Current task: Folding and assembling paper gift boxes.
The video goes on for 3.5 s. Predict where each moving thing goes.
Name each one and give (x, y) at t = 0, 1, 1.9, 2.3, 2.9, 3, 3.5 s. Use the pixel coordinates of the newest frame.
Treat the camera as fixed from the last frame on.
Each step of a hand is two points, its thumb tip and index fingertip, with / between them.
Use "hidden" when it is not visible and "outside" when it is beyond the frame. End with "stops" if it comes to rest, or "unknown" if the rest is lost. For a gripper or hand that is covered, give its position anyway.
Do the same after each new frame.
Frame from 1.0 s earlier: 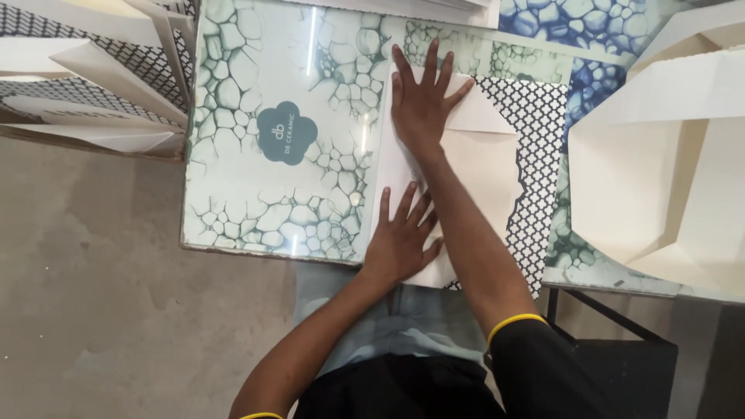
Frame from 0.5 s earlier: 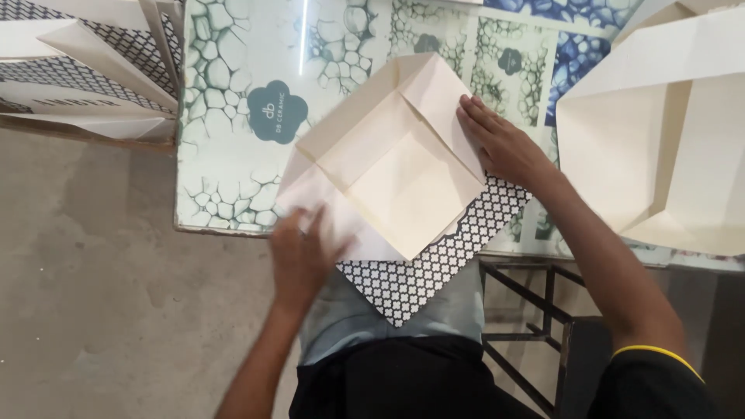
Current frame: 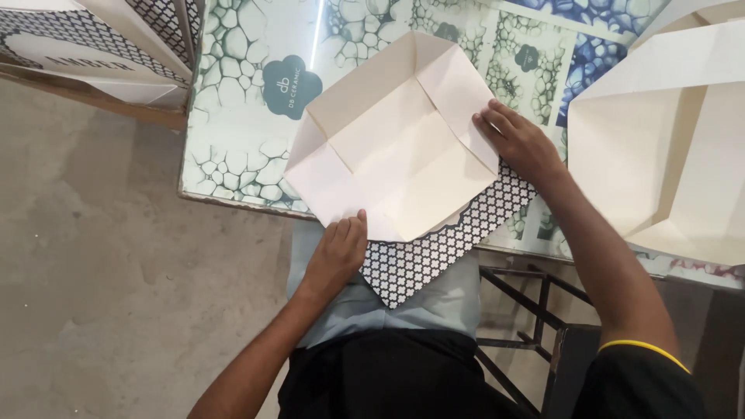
white paper gift bag with black lattice pattern: (407, 166) (408, 168) (413, 173) (407, 188) (672, 169) (737, 171) (734, 120)
left hand: (356, 238)/(360, 210) (404, 202)/(401, 155) (362, 224)/(335, 158) (338, 225)/(381, 227) (567, 292)/(588, 251) (520, 260)/(536, 232) (439, 206)/(437, 173)
right hand: (497, 134)/(476, 116) (438, 111)/(448, 70) (489, 99)/(496, 81) (583, 129)/(582, 112) (708, 270)/(739, 268) outside (742, 189)/(742, 207)

